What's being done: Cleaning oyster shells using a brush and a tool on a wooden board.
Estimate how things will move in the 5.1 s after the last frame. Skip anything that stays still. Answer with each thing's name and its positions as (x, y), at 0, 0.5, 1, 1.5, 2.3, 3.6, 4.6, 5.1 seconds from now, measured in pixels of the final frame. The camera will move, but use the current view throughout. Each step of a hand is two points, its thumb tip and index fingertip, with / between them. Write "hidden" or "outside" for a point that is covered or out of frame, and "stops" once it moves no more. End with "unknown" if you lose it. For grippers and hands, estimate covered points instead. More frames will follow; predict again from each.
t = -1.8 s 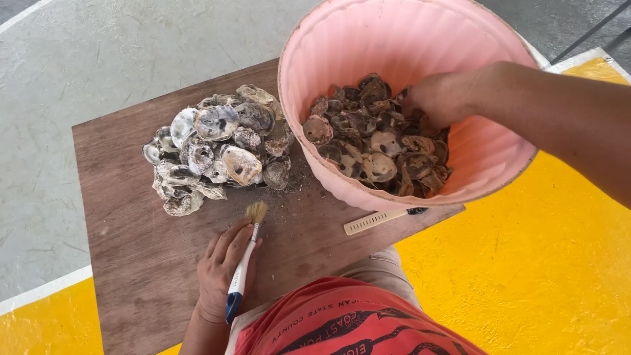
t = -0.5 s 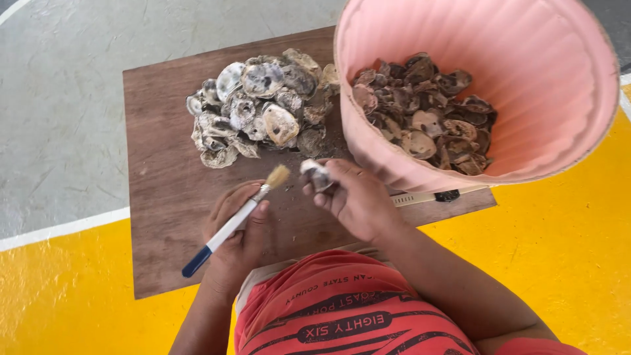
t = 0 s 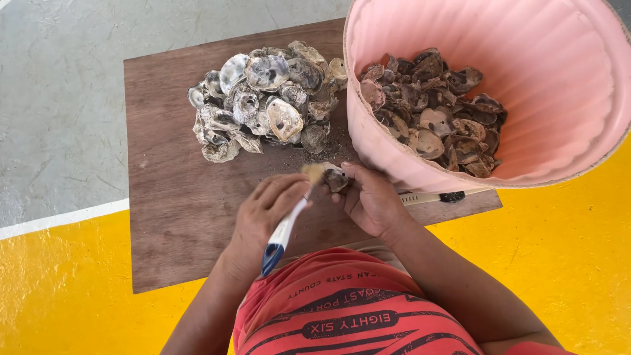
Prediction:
paintbrush with white and blue handle: (289, 221) (318, 240) (287, 214) (289, 215) (269, 208) (262, 223) (279, 196) (257, 169)
small dark and white oyster shell: (334, 177) (329, 181) (336, 184) (334, 178) (325, 162) hidden hidden hidden
long rough gray oyster shell: hidden hidden hidden hidden hidden hidden (453, 221) (415, 231)
left hand: (311, 204)/(308, 185) (327, 227)/(337, 205) (285, 210)/(300, 186) (303, 203)/(304, 183) (282, 194)/(278, 176) (277, 200)/(276, 190) (288, 202)/(290, 195) (274, 189)/(278, 184)
right hand: (348, 166)/(334, 168) (347, 168)/(335, 175) (348, 174)/(333, 177) (331, 193)/(333, 164) (321, 180)/(325, 158) (494, 92)/(484, 55) (465, 248)/(448, 193) (430, 251)/(412, 220)

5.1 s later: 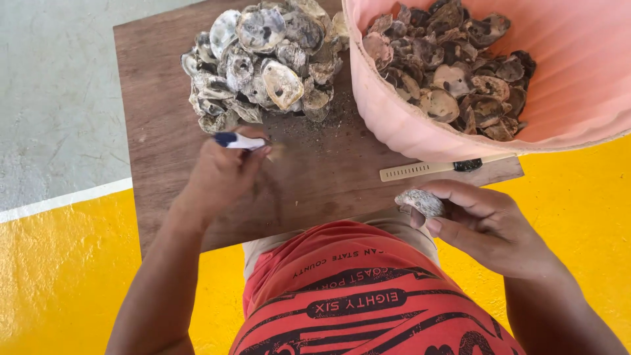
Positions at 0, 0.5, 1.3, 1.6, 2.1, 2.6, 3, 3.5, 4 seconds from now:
paintbrush with white and blue handle: (247, 143) (229, 137) (286, 131) (318, 182) (299, 164) (289, 176) (303, 181) (303, 172) (298, 187)
long rough gray oyster shell: (420, 203) (411, 195) (375, 180) (353, 166) (349, 162) (341, 158) (336, 153) (341, 160) (343, 161)
left hand: (267, 164)/(271, 158) (247, 153)/(252, 148) (300, 141)/(299, 135) (340, 183)/(340, 170) (316, 166)/(315, 149) (316, 170)/(313, 153) (328, 176)/(326, 161) (318, 168)/(315, 154) (316, 176)/(312, 159)
right hand: (436, 224)/(416, 192) (425, 214)/(408, 186) (392, 171)/(370, 169) (369, 158)/(357, 158) (359, 151)/(342, 141) (357, 156)/(341, 146) (344, 174)/(335, 167) (350, 173)/(337, 146) (361, 163)/(343, 143)

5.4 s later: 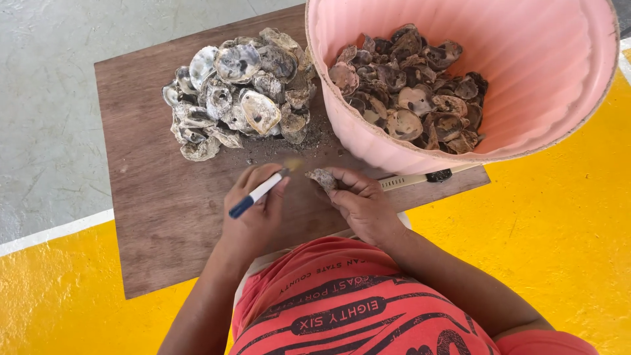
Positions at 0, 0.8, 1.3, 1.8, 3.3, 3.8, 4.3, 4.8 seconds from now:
paintbrush with white and blue handle: (264, 188) (266, 203) (278, 209) (289, 212) (287, 204) (262, 202) (251, 219) (247, 224)
long rough gray oyster shell: (322, 180) (320, 184) (322, 182) (319, 174) (325, 184) (324, 183) (248, 105) (242, 82)
left hand: (289, 185)/(284, 175) (290, 191)/(283, 177) (307, 197)/(302, 183) (304, 200)/(302, 186) (301, 197)/(299, 179) (278, 192)/(276, 176) (265, 205)/(261, 196) (261, 208)/(259, 197)
right hand: (333, 193)/(323, 172) (332, 189)/(318, 168) (335, 185)/(325, 166) (337, 177)/(321, 162) (334, 171)/(318, 177) (328, 173)/(314, 177) (247, 115)/(242, 92) (245, 131)/(243, 95)

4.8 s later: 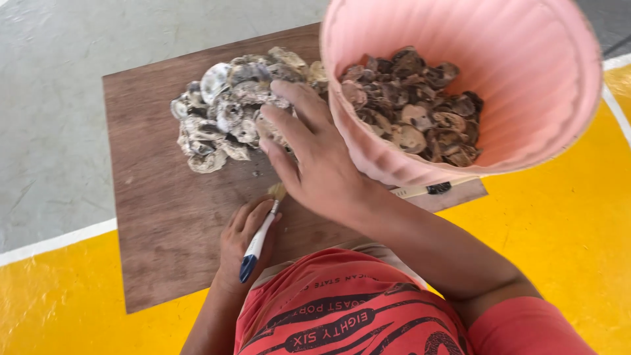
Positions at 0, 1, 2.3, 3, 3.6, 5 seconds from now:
paintbrush with white and blue handle: (261, 235) (257, 236) (263, 232) (261, 237) (255, 245) (278, 223)
rounded mottled gray oyster shell: hidden hidden hidden (397, 71) (312, 196) (313, 198)
left hand: (275, 218)/(274, 208) (274, 220)/(266, 204) (271, 230)/(262, 219) (281, 216)/(274, 204) (284, 220)/(278, 207) (291, 216)/(297, 198)
right hand: (267, 144)/(268, 111) (460, 106)/(448, 98) (446, 133)/(450, 124) (410, 84)/(401, 66) (326, 187)/(308, 186) (323, 193)/(312, 188)

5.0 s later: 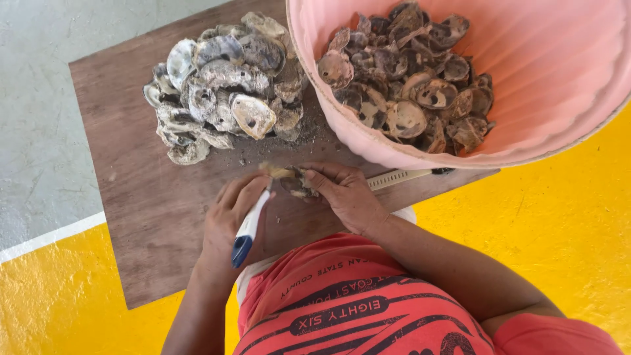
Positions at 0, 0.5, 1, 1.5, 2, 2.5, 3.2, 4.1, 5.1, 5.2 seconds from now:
paintbrush with white and blue handle: (256, 215) (253, 228) (269, 221) (244, 218) (241, 236) (233, 245) (220, 233) (243, 246) (238, 228) (229, 224)
left hand: (271, 206)/(275, 187) (278, 210)/(278, 194) (275, 210)/(283, 192) (261, 199)/(260, 186) (273, 218)/(267, 202) (268, 217)/(261, 205) (255, 210)/(248, 198) (277, 222)/(271, 208) (270, 208)/(264, 197) (263, 204)/(256, 192)
right hand: (309, 176)/(298, 171) (308, 178)/(298, 171) (308, 180)/(298, 173) (307, 179)/(297, 175) (306, 177)/(292, 182) (314, 169)/(295, 180) (317, 163)/(293, 182) (314, 166)/(303, 172) (307, 169)/(290, 176) (308, 170)/(291, 176)

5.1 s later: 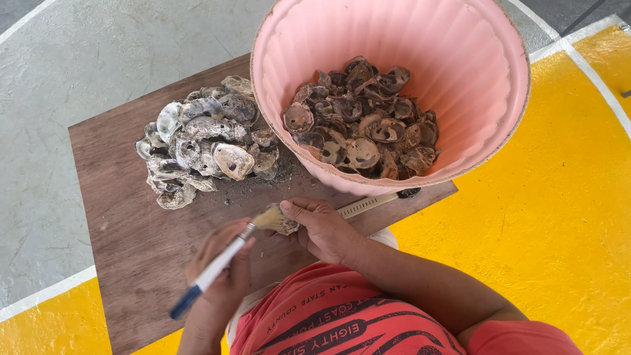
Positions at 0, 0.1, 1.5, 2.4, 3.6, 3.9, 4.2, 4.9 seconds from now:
paintbrush with white and blue handle: (225, 259) (216, 256) (238, 274) (246, 278) (226, 261) (210, 251) (215, 246) (237, 272)
rounded mottled gray oyster shell: (283, 219) (282, 218) (280, 210) (282, 206) (281, 201) (281, 209) (282, 212) (276, 208)
left hand: (254, 240)/(248, 229) (247, 235)/(240, 225) (267, 246)/(259, 231) (273, 252)/(267, 236) (259, 235)/(252, 222) (242, 226)/(236, 216) (246, 226)/(239, 213) (267, 244)/(260, 231)
right hand: (287, 202)/(273, 210) (288, 202)/(273, 209) (289, 194)/(280, 214) (291, 193)/(277, 193) (289, 190)/(275, 190) (286, 197)/(272, 202) (283, 200)/(268, 212) (286, 195)/(269, 204)

